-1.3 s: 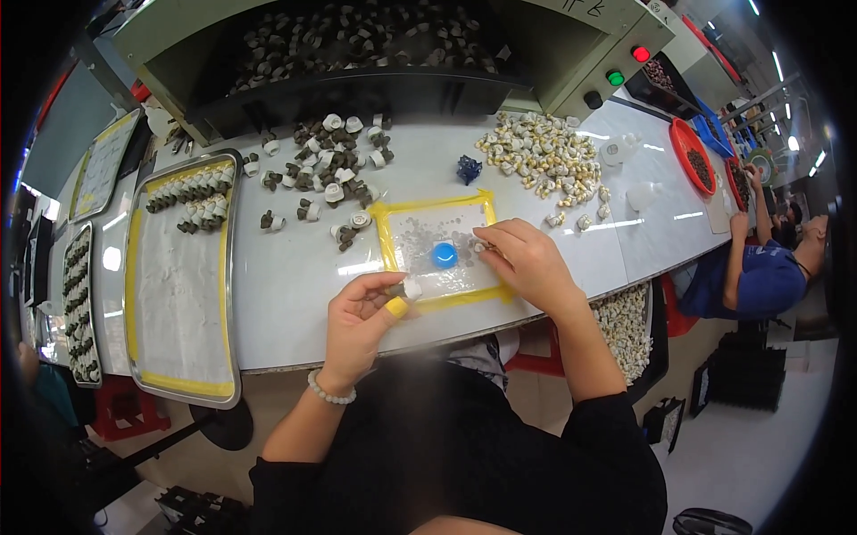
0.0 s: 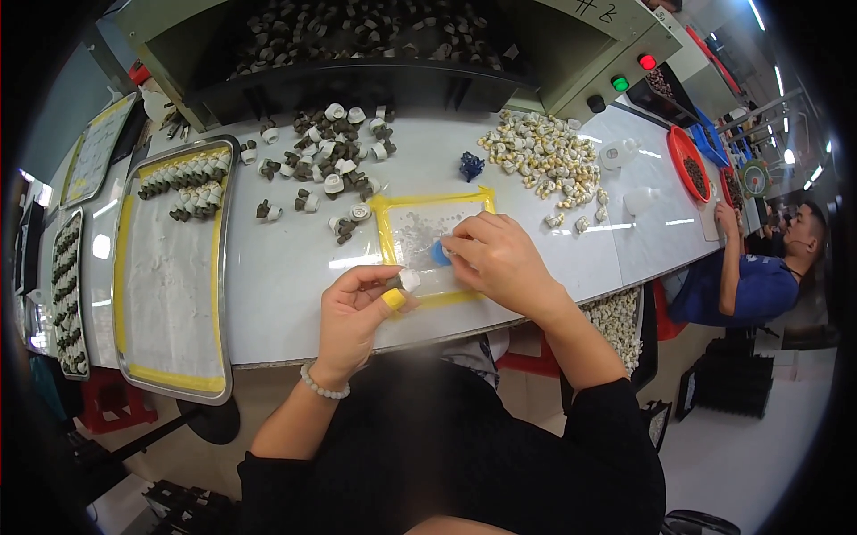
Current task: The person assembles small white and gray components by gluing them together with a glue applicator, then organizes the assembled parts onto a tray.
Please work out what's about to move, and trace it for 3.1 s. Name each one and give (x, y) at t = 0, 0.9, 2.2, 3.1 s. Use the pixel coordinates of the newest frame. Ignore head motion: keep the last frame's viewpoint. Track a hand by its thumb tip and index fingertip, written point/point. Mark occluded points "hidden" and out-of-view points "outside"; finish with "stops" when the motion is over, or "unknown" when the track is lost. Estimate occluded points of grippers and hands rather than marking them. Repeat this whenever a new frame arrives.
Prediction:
white and gray component: (403, 281) (409, 286) (140, 188) hidden
small white and gold piece: (446, 249) (424, 284) (142, 180) hidden
white and gray component: (268, 211) (268, 211) (268, 211) (297, 274)
small white and gold piece: (553, 219) (553, 219) (543, 220) (446, 248)
left hand: (396, 292)/(393, 268) (398, 294)/(399, 275) (138, 198)/(135, 188) (296, 285)/(298, 247)
right hand: (461, 257)/(451, 243) (438, 288)/(424, 267) (544, 228)/(546, 210) (461, 257)/(449, 242)

